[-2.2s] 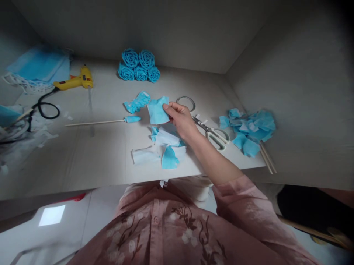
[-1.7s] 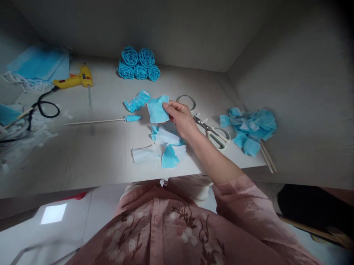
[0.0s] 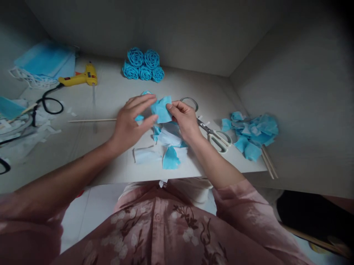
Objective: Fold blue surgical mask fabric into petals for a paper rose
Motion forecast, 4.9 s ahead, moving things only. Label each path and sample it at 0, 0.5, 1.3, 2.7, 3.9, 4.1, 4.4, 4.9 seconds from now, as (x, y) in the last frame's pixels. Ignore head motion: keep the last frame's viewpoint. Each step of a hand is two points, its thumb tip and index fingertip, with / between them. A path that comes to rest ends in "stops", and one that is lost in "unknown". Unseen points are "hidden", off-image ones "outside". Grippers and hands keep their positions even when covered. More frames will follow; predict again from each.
blue and white mask fabric square: (162, 110) (149, 119) (146, 124) (151, 116) (152, 106) (158, 112) (160, 105) (155, 106)
left hand: (158, 117)/(160, 104) (151, 119)/(155, 104) (155, 118)/(153, 99) (154, 124)/(155, 93) (150, 110)/(149, 118) (152, 114)/(150, 122) (155, 106)/(151, 114) (156, 113)/(153, 120)
right hand: (165, 101)/(166, 110) (178, 93)/(168, 95) (156, 125)/(155, 125) (153, 123)/(152, 109) (158, 113)/(157, 109) (156, 116)/(157, 109) (157, 113)/(159, 105) (158, 111)/(157, 103)

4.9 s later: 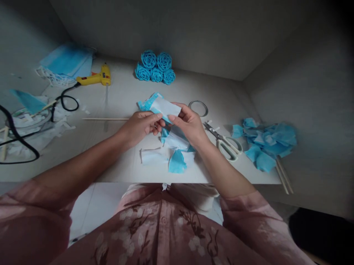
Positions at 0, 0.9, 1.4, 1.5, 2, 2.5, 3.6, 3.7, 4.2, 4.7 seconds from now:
blue and white mask fabric square: (165, 109) (162, 108) (162, 108) (162, 109) (166, 110) (169, 114) (168, 125) (168, 125) (166, 120) (169, 119)
right hand: (168, 114)/(168, 105) (166, 122)/(163, 123) (167, 118)/(167, 118) (167, 116)/(168, 114) (167, 118)/(166, 103) (168, 118)/(165, 108) (171, 119)/(166, 120) (170, 119)/(165, 120) (170, 113)/(164, 106) (167, 119)/(164, 107)

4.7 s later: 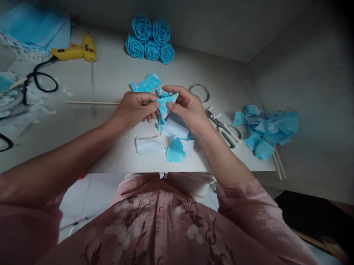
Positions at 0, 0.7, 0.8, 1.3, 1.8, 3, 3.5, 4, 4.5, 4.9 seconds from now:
blue and white mask fabric square: (166, 104) (166, 104) (165, 104) (164, 97) (164, 96) (165, 101) (160, 96) stops
left hand: (163, 103)/(159, 109) (162, 110)/(160, 113) (162, 111)/(159, 113) (165, 104)/(158, 109) (163, 104)/(155, 108) (164, 104)/(160, 112) (156, 99)/(150, 102) (156, 100)/(151, 106) (158, 100)/(151, 107) (159, 103)/(153, 109)
right hand: (165, 103)/(162, 89) (166, 99)/(161, 90) (166, 98)/(161, 90) (163, 105)/(159, 88) (165, 102)/(160, 87) (164, 102)/(161, 88) (171, 106)/(161, 89) (163, 106)/(160, 106) (163, 107)/(161, 105) (163, 105)/(164, 80)

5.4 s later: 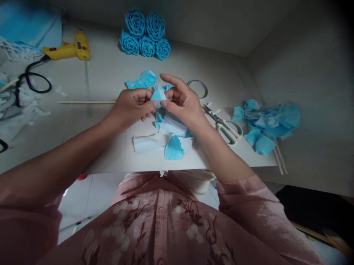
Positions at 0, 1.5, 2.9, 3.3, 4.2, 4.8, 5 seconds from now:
blue and white mask fabric square: (159, 95) (161, 104) (155, 100) stops
left hand: (161, 105)/(154, 108) (166, 103)/(155, 109) (157, 93)/(153, 103) (157, 101)/(153, 103) (153, 96)/(152, 100) (154, 93)/(151, 99) (157, 93)/(153, 100)
right hand: (158, 101)/(157, 76) (167, 99)/(154, 100) (164, 96)/(153, 98) (171, 95)/(152, 94) (163, 95)/(156, 82) (166, 91)/(157, 80) (163, 96)/(155, 83)

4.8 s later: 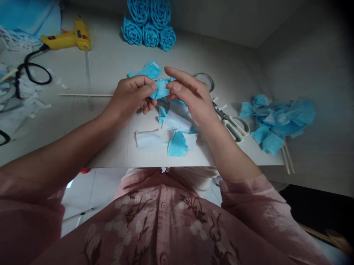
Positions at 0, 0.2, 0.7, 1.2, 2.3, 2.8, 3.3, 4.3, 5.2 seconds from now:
blue and white mask fabric square: (160, 91) (160, 91) (161, 93) (160, 94) (161, 93) (157, 90) (156, 87) (165, 99) (162, 97)
small white tape strip: (224, 107) (224, 107) (224, 107) (224, 107) (224, 107) (224, 107) (224, 107) (205, 93) (166, 102)
left hand: (158, 86)/(155, 92) (161, 86)/(157, 93) (161, 88)/(158, 94) (160, 93)/(159, 97) (157, 92)/(160, 96) (156, 92)/(156, 95) (158, 89)/(155, 94) (171, 104)/(163, 106) (168, 104)/(162, 106)
right hand: (171, 84)/(161, 72) (167, 89)/(159, 74) (164, 90)/(159, 79) (163, 90)/(158, 80) (164, 89)/(158, 79) (187, 68)/(179, 58) (241, 101)/(235, 95) (211, 93)/(203, 94) (172, 104)/(169, 108)

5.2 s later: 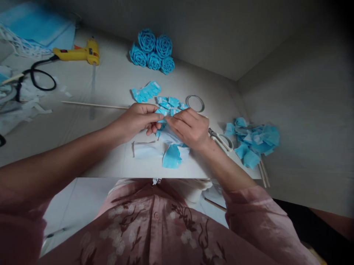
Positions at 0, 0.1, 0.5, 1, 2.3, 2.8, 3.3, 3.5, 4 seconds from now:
small white tape strip: hidden hidden hidden hidden (206, 125) (209, 125) (199, 121) (180, 120) (176, 108)
left hand: (166, 120)/(161, 121) (166, 118)/(159, 120) (166, 121)/(159, 123) (164, 118)/(159, 119) (157, 107)/(159, 113) (156, 108)/(159, 114) (165, 113)/(161, 121) (167, 115)/(159, 123) (164, 116)/(158, 123)
right hand: (170, 120)/(166, 123) (168, 122)/(164, 122) (164, 117)/(160, 100) (168, 110)/(163, 97) (210, 128)/(206, 127) (213, 127)/(209, 126) (201, 120)/(200, 118) (180, 119)/(178, 107) (180, 105)/(173, 108)

